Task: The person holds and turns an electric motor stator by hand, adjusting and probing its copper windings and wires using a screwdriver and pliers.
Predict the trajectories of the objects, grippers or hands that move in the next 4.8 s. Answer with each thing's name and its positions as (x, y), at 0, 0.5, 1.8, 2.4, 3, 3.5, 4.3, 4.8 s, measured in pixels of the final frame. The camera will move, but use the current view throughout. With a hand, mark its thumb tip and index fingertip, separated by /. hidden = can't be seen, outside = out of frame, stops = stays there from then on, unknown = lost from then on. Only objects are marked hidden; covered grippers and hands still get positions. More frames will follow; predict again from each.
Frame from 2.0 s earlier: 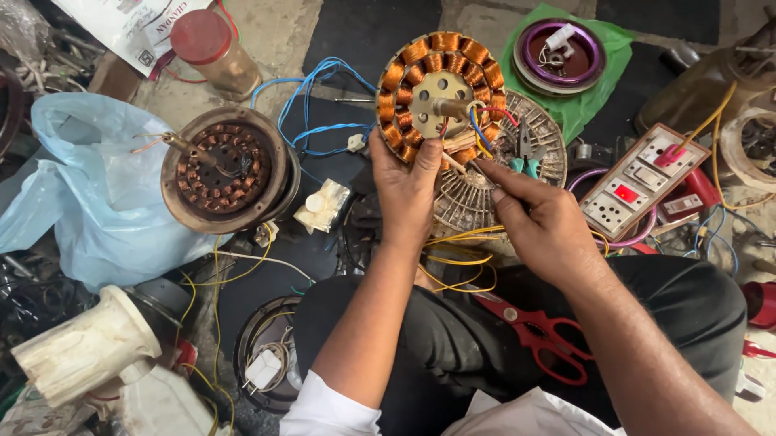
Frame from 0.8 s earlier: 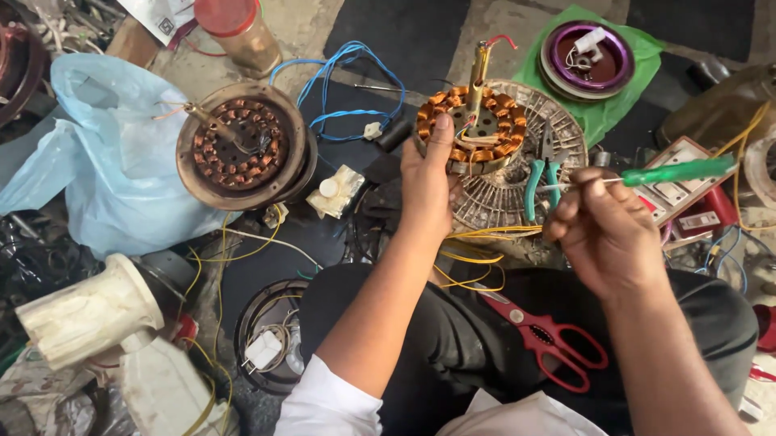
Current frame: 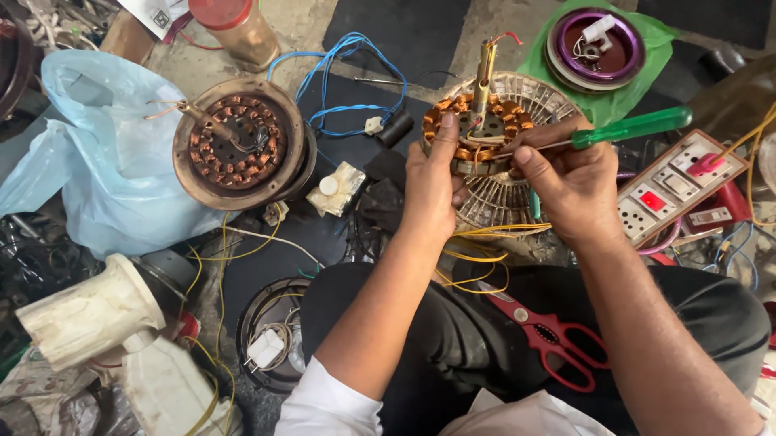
motor stator with bright copper windings: (477, 133) (477, 136) (474, 135) (482, 118) (476, 112) (462, 100) (450, 96) (444, 93)
green-handled screwdriver: (594, 136) (585, 148) (578, 149) (513, 299) (524, 243) (522, 237) (518, 233) (514, 238)
left hand: (448, 116)/(447, 134) (447, 115)/(449, 135) (449, 118)/(444, 134) (443, 116)/(456, 126) (444, 119)/(446, 113) (447, 121)/(424, 106) (424, 129)/(397, 95) (418, 130)/(395, 98)
right hand: (522, 152)/(532, 142) (510, 157)/(527, 151) (508, 158)/(521, 154) (552, 284)/(531, 251) (522, 210)/(509, 192) (527, 211)/(513, 193) (520, 215)/(515, 197) (516, 217)/(510, 203)

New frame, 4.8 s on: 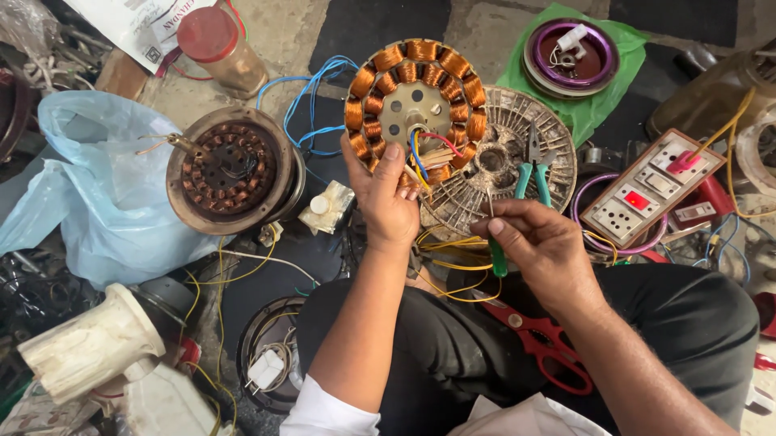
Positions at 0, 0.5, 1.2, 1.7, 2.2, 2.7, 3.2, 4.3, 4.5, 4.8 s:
motor stator with bright copper windings: (415, 111) (416, 115) (414, 115) (415, 114) (407, 113) (407, 113) (415, 116) (418, 117) (421, 119) (428, 131)
green-handled screwdriver: (496, 246) (497, 250) (509, 254) (507, 248) (517, 254) (463, 186) hidden (466, 223) (459, 228) (471, 234)
left hand: (391, 148)/(370, 118) (392, 150)/(372, 121) (395, 146)/(374, 118) (395, 148)/(370, 115) (383, 148)/(364, 124) (379, 144)/(364, 118) (385, 148)/(376, 124) (388, 150)/(375, 124) (387, 147)/(410, 134) (394, 153)/(423, 153)
right hand: (496, 225)/(490, 212) (495, 227)/(489, 213) (481, 209)/(475, 185) (468, 195)/(466, 188) (492, 215)/(481, 195) (464, 190)/(459, 180) (458, 185)/(457, 179) (454, 184)/(458, 177) (455, 176)/(464, 171) (442, 176)/(447, 174)

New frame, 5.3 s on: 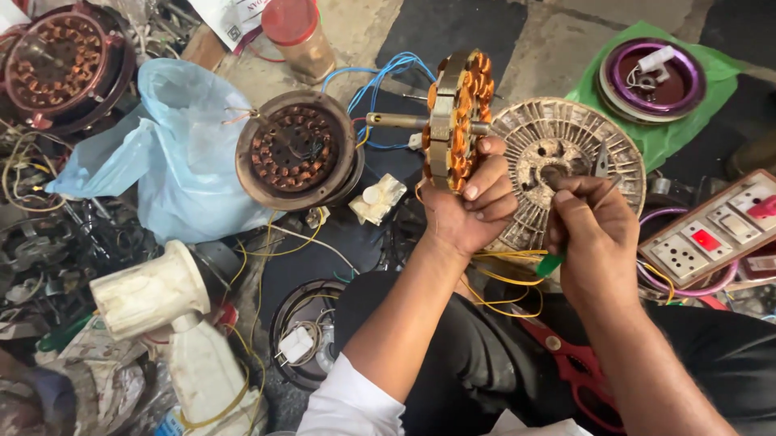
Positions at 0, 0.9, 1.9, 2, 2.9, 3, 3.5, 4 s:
motor stator with bright copper windings: (458, 121) (434, 138) (430, 127) stops
green-handled screwdriver: (558, 254) (549, 247) (537, 266) (532, 260) (474, 200) stops
left hand: (444, 141)/(482, 155) (474, 143)/(473, 169) (454, 137)/(469, 161) (451, 142)/(467, 161) (419, 174)/(465, 163) (420, 165)/(464, 166) (431, 178)/(464, 161) (420, 173)/(464, 161)
right hand: (564, 194)/(564, 190) (546, 233)/(540, 190) (532, 223)/(532, 205) (518, 219)/(524, 204) (456, 202)/(464, 185) (460, 202)/(468, 191) (460, 203)/(466, 179) (467, 204)/(471, 191)

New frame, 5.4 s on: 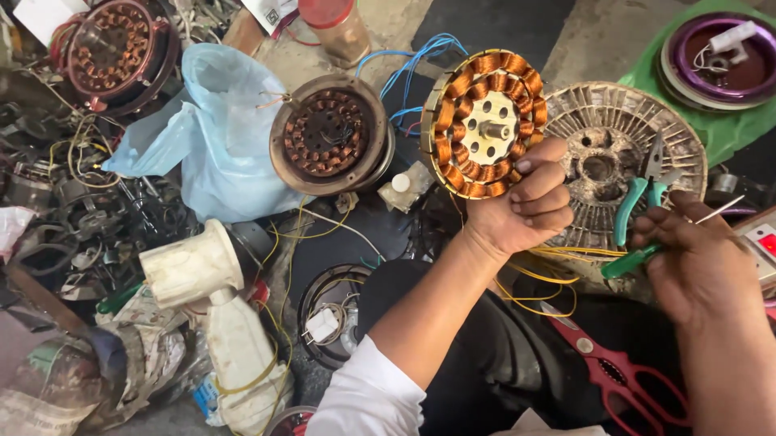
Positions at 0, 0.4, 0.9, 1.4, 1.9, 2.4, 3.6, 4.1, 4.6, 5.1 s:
motor stator with bright copper windings: (485, 124) (551, 107) (594, 135) (602, 140) (610, 139) (610, 139) (606, 137) (590, 125) stops
green-handled screwdriver: (655, 246) (652, 265) (649, 292) (634, 247) (649, 240) (647, 239) (648, 274) (587, 292) (658, 279) (674, 279)
left hand: (517, 135)/(516, 173) (510, 126)/(530, 142) (563, 145)/(559, 129) (571, 149)/(573, 130) (571, 151)/(579, 141) (585, 147)/(584, 131) (577, 140)/(576, 112) (559, 130)/(563, 108) (570, 135)/(573, 107) (561, 134)/(561, 106)
right hand: (664, 220)/(669, 192) (676, 226)/(667, 194) (660, 253)/(644, 220) (640, 181)/(629, 183) (644, 181)/(639, 168) (642, 182)/(637, 170) (669, 216)/(649, 212) (586, 325)/(576, 295) (660, 295)/(664, 268) (673, 296)/(685, 271)

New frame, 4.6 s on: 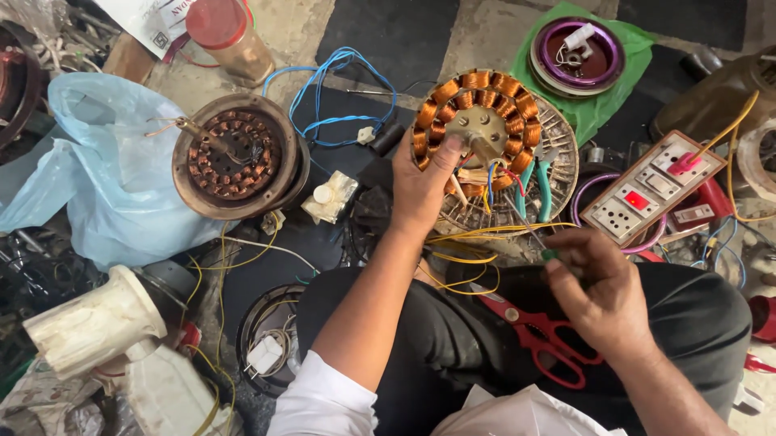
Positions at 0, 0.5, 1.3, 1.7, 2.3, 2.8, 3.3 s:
motor stator with bright copper windings: (477, 131) (472, 129) (467, 130) (464, 131) (475, 145) (476, 169) (466, 148)
green-handled screwdriver: (548, 254) (558, 252) (594, 210) (543, 234) (542, 238) (540, 233) (528, 288)
left hand: (454, 140)/(454, 115) (447, 140)/(444, 115) (447, 134)/(446, 120) (446, 134)/(443, 123) (458, 137)/(455, 139) (467, 159)/(465, 155) (449, 130)/(438, 137)
right hand: (552, 267)/(551, 244) (560, 266)/(565, 243) (609, 204)/(612, 209) (548, 252)/(540, 214) (550, 254)/(537, 216) (550, 251)/(541, 231) (535, 300)/(522, 259)

